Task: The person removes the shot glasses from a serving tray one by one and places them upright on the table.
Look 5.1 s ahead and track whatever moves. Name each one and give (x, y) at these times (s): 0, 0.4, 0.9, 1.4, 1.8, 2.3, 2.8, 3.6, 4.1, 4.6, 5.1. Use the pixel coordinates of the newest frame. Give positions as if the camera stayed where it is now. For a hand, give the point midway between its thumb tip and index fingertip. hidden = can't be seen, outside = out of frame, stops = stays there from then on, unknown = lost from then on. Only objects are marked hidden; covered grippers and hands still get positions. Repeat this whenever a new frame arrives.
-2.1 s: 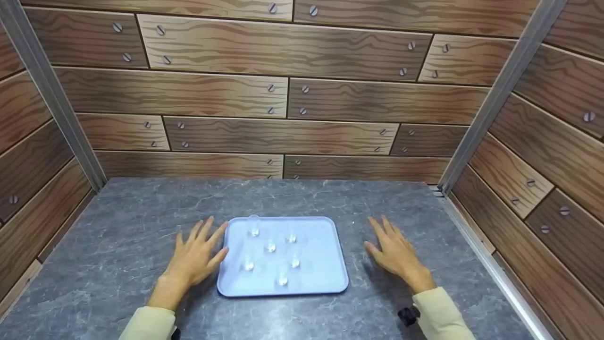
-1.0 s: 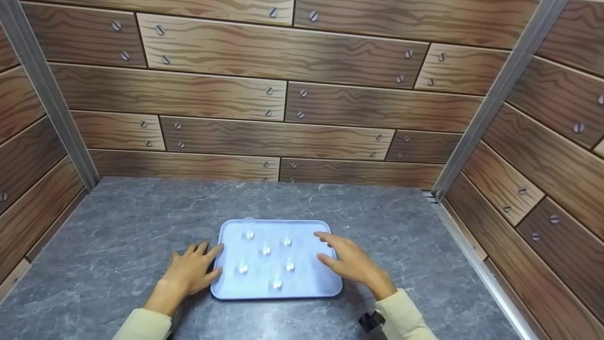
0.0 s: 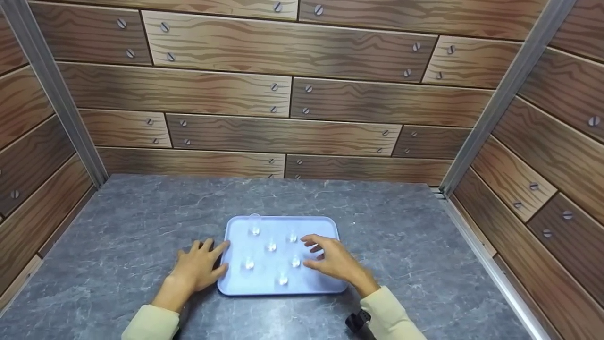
clear shot glass: (295, 259) (295, 259) (297, 257) (298, 256) (302, 255) (313, 250) (330, 243) (373, 245) (395, 245) (407, 243) (415, 241)
right hand: (311, 253) (307, 255) (303, 254) (304, 254) (308, 254) (318, 249) (336, 241) (377, 243) (398, 241) (411, 240) (418, 237)

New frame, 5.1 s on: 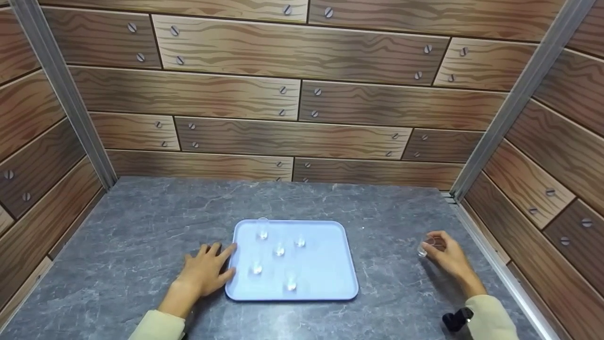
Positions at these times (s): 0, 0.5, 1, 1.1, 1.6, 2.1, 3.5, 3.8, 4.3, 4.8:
right hand: (429, 243) (434, 243) (436, 243) (436, 243) (437, 244) (438, 239) (346, 246) (329, 253) (311, 264) (300, 274)

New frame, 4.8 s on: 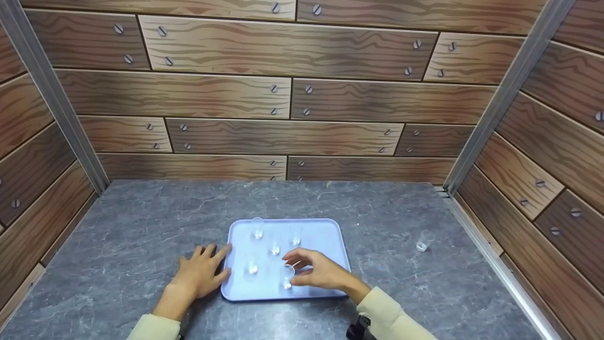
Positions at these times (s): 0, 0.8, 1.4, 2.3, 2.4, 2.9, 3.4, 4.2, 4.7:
clear shot glass: (288, 278) (287, 277) (293, 276) (329, 258) (336, 255) (355, 246) (367, 242) (381, 235) (384, 232)
right hand: (296, 272) (293, 276) (298, 275) (334, 255) (340, 253) (359, 243) (371, 239) (385, 231) (389, 228)

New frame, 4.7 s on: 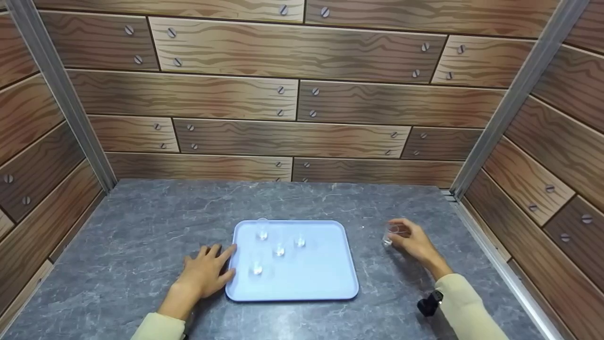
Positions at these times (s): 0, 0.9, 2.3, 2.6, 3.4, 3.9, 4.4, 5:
right hand: (394, 232) (396, 231) (380, 215) (362, 221) (328, 232) (318, 231) (311, 233) (308, 235)

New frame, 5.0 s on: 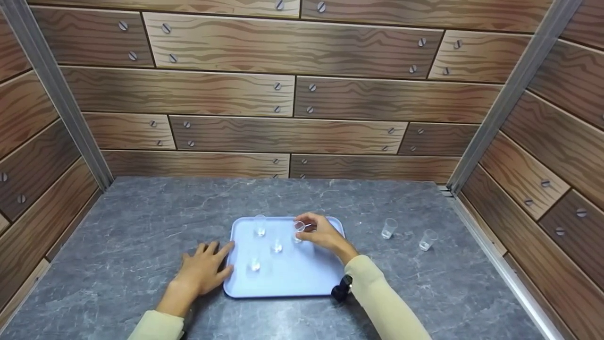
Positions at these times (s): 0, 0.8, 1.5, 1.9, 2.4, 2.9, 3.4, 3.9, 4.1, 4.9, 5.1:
clear shot glass: (299, 232) (307, 231) (320, 235) (331, 237) (349, 240) (359, 245) (365, 249) (375, 250) (379, 249) (400, 249) (403, 250)
right hand: (305, 231) (313, 230) (325, 235) (335, 238) (354, 240) (363, 245) (369, 248) (379, 248) (382, 247) (402, 247) (405, 248)

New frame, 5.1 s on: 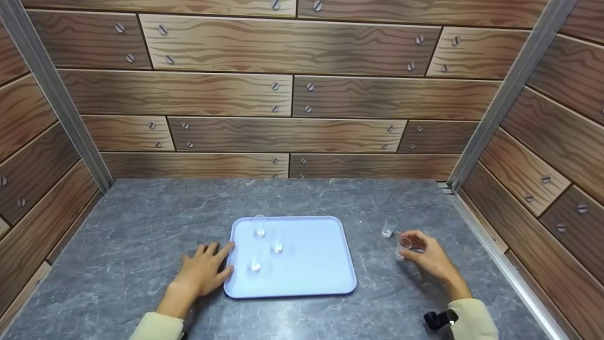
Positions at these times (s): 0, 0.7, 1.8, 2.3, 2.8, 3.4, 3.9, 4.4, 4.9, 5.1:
right hand: (406, 246) (408, 248) (387, 240) (366, 242) (348, 239) (329, 241) (313, 240) (298, 237) (286, 242) (284, 243)

